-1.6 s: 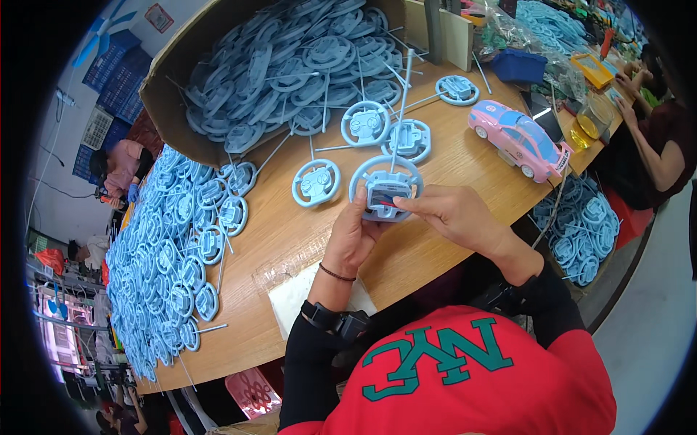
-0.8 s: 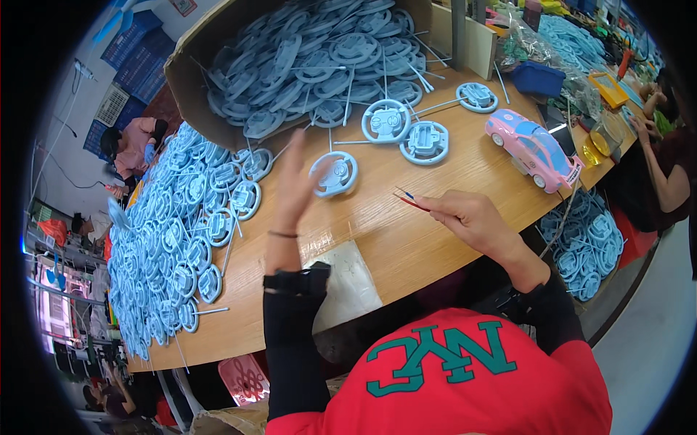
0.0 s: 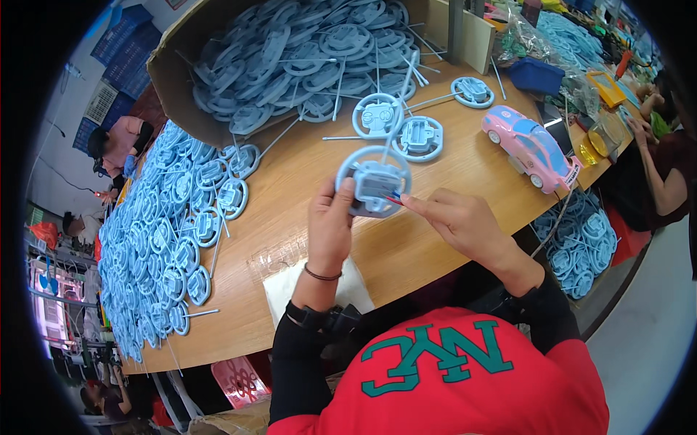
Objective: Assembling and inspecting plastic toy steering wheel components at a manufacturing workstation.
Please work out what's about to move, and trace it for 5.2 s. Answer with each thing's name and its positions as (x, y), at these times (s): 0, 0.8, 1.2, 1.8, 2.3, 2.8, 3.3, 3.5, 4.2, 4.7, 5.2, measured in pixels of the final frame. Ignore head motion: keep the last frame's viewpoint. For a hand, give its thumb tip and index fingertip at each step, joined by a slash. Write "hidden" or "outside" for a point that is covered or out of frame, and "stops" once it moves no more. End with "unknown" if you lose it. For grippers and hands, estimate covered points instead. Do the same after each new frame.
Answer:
red and blue test probe wires: (396, 200) (398, 209) (419, 197) (433, 194) (403, 188) (410, 199) (406, 200) (405, 198) (476, 166) (469, 138) (417, 178)
light blue toy steering wheel: (374, 182) (395, 196) (127, 157) hidden hidden hidden hidden hidden hidden hidden hidden
light blue toy steering wheel: (378, 116) (378, 116) (378, 116) (362, 114) (401, 179) (410, 188) (410, 191) (407, 188) hidden hidden hidden
light blue toy steering wheel: (418, 138) (418, 138) (418, 138) (418, 138) (418, 138) (418, 138) (418, 138) (418, 138) (427, 136) (439, 169) (385, 170)
left hand: (344, 179)/(354, 168) (371, 182)/(394, 185) (175, 164)/(188, 135) (377, 122)/(366, 113) (371, 167)/(380, 165) (384, 173)/(403, 177) (382, 172)/(401, 176) (372, 167)/(389, 172) (442, 159)/(421, 123) (417, 194)/(405, 143) (366, 168)/(376, 163)
right hand: (429, 216)/(406, 200) (427, 222)/(410, 211) (443, 213)/(427, 197) (453, 208)/(441, 193) (437, 206)/(416, 191) (440, 215)/(422, 202) (437, 217)/(419, 203) (433, 214)/(415, 200) (488, 185)/(484, 165) (474, 162)/(470, 138) (450, 194)/(431, 175)

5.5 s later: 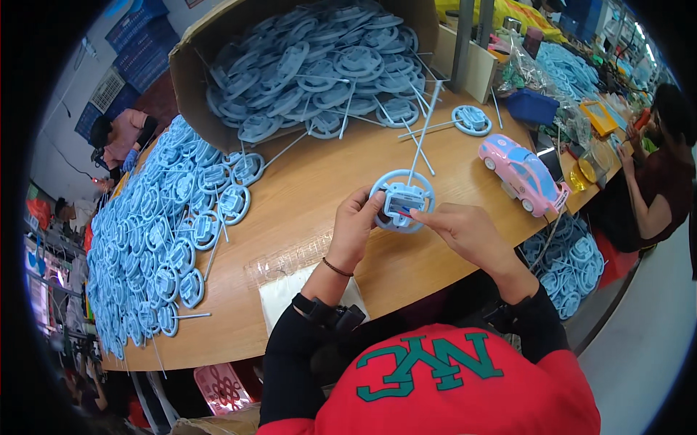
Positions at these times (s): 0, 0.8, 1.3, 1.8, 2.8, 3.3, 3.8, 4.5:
red and blue test probe wires: (404, 212) (409, 212) (402, 218) (453, 217) (483, 196) (479, 159) (449, 180) (404, 224)
light blue toy steering wheel: (472, 120) (472, 120) (472, 120) (472, 120) (442, 193) (441, 183) (421, 193) (402, 211)
left hand: (379, 192)/(386, 191) (387, 196)/(401, 194) (378, 196)/(397, 198) (338, 78)/(356, 68) (425, 220)/(440, 192) (401, 214)/(395, 190) (396, 213)/(406, 205) (380, 207)/(384, 199)
right hand: (436, 226)/(416, 213) (438, 228)/(421, 217) (427, 233)/(411, 222) (464, 232)/(455, 216) (483, 220)/(481, 199) (476, 184)/(479, 155) (454, 203)/(452, 178) (435, 239)/(416, 224)

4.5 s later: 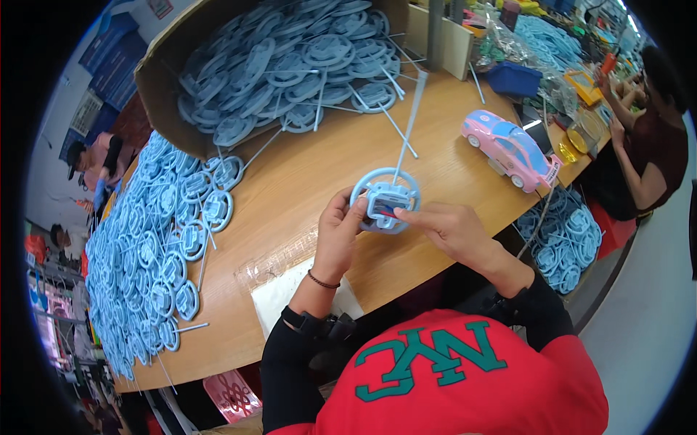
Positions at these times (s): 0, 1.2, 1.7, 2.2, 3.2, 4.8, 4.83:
red and blue test probe wires: (389, 213) (424, 200) (427, 196) (423, 201) (386, 207) (410, 200) (410, 199)
light blue toy steering wheel: (374, 97) (374, 97) (380, 117) (374, 208) (370, 195) (120, 164) (102, 176)
left hand: (362, 198)/(366, 188) (333, 124)/(333, 115) (391, 132)/(388, 117) (381, 190)/(368, 168) (347, 192)/(350, 189) (138, 190)/(154, 155) (115, 196)/(133, 153)
right hand: (423, 226)/(401, 212) (442, 212)/(430, 197) (442, 210)/(431, 196) (439, 215)/(427, 200) (411, 216)/(397, 205) (425, 214)/(411, 199) (426, 212)/(412, 198)

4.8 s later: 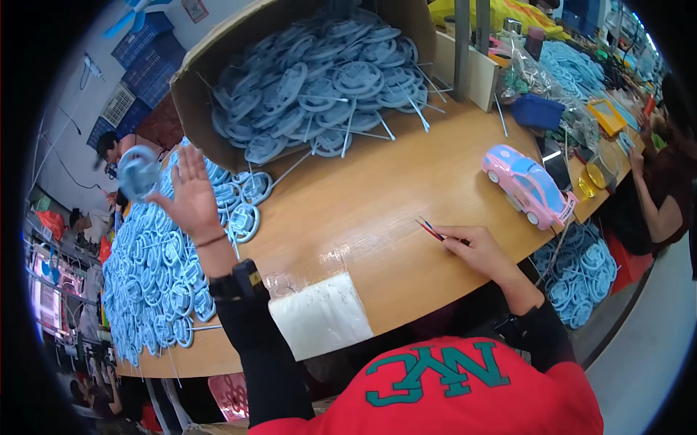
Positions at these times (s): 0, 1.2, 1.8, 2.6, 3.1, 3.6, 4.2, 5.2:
red and blue test probe wires: (431, 229) (429, 226) (432, 226) (433, 226) (435, 228) (438, 228) (434, 226) (418, 239)
light blue toy steering wheel: hidden (365, 151) (413, 235) stops
light blue toy steering wheel: hidden hidden (292, 145) (361, 184) stops
light blue toy steering wheel: hidden hidden hidden (289, 192) (328, 209) stops
light blue toy steering wheel: hidden hidden hidden hidden hidden hidden (276, 207) (267, 227)
light blue toy steering wheel: hidden hidden hidden hidden hidden (272, 143) (294, 195) (294, 195)
left hand: (151, 194)/(171, 156) (384, 179)/(378, 143) (312, 135)/(283, 121) (317, 174)/(294, 166) (252, 112)/(229, 108) (298, 145)/(283, 130) (279, 179)/(268, 167) (268, 234)/(256, 226)

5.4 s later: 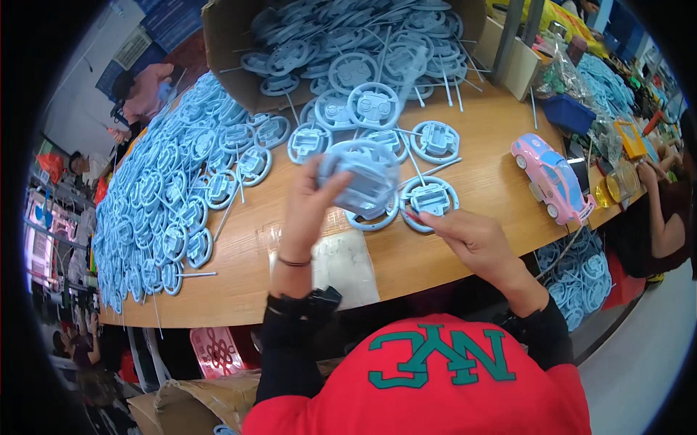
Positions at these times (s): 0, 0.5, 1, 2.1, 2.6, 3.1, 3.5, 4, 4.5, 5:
red and blue test probe wires: (415, 214) (412, 205) (414, 208) (440, 202) (418, 191) (412, 194) (417, 197) (417, 200) (433, 194) (433, 198)
light blue toy steering wheel: (358, 176) (413, 194) (415, 197) hidden hidden hidden hidden hidden hidden hidden
light blue toy steering wheel: (309, 142) (309, 142) (309, 142) (309, 142) (309, 142) (309, 142) (309, 142) (309, 142) (308, 146) (262, 127)
light blue toy steering wheel: (374, 105) (374, 105) (374, 105) (375, 100) (402, 179) (412, 184) (415, 187) (396, 180) hidden hidden
left hand: (344, 176)/(339, 163) (386, 186)/(391, 181) (390, 184)/(412, 189) (393, 115)/(369, 90) (378, 172)/(386, 161) (385, 176)/(395, 167) (391, 176)/(413, 177) (351, 160)/(368, 162) (304, 145)/(280, 145) (260, 131)/(251, 128)
right hand: (445, 232)/(428, 214) (440, 225)/(424, 208) (439, 227)/(425, 212) (463, 222)/(453, 206) (442, 210)/(430, 193) (439, 213)/(424, 198) (442, 216)/(428, 201) (442, 217)/(428, 202) (457, 215)/(446, 195) (454, 215)/(441, 195)

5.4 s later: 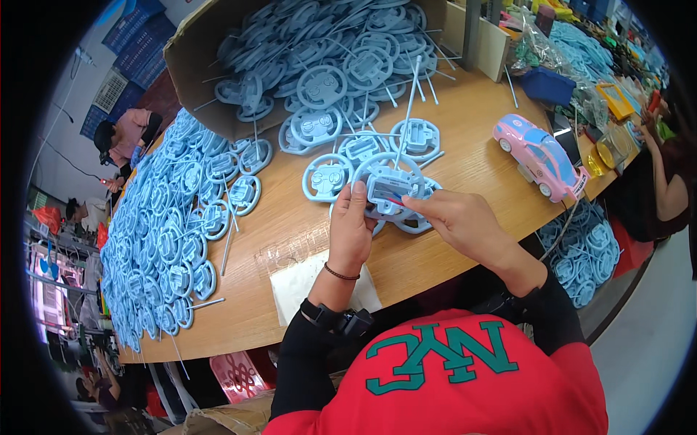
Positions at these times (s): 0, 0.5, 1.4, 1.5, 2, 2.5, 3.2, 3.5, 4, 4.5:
red and blue test probe wires: (396, 199) (392, 201) (449, 189) (458, 190) (472, 187) (462, 189) (460, 202) (466, 205) (417, 208) (408, 208)
light blue toy steering wheel: (388, 187) (389, 192) (125, 159) (120, 192) hidden hidden hidden hidden hidden hidden
light blue toy steering wheel: (316, 124) (316, 124) (316, 124) (316, 124) (316, 124) (316, 124) (319, 124) (306, 115) (394, 184) (407, 195)
left hand: (356, 182)/(373, 176) (362, 184)/(381, 179) (133, 204)/(115, 224) (135, 242)/(122, 269) (172, 290)/(168, 309) (160, 284)/(158, 298) (342, 131)/(316, 105) (316, 126)/(295, 110) (364, 184)/(368, 176) (378, 192)/(385, 181)
right hand: (429, 214)/(408, 198) (424, 215)/(405, 203) (465, 203)/(453, 188) (473, 203)/(463, 187) (481, 200)/(473, 185) (476, 203)/(468, 188) (476, 216)/(467, 200) (480, 221)/(471, 204) (450, 223)/(433, 209) (440, 222)/(422, 210)

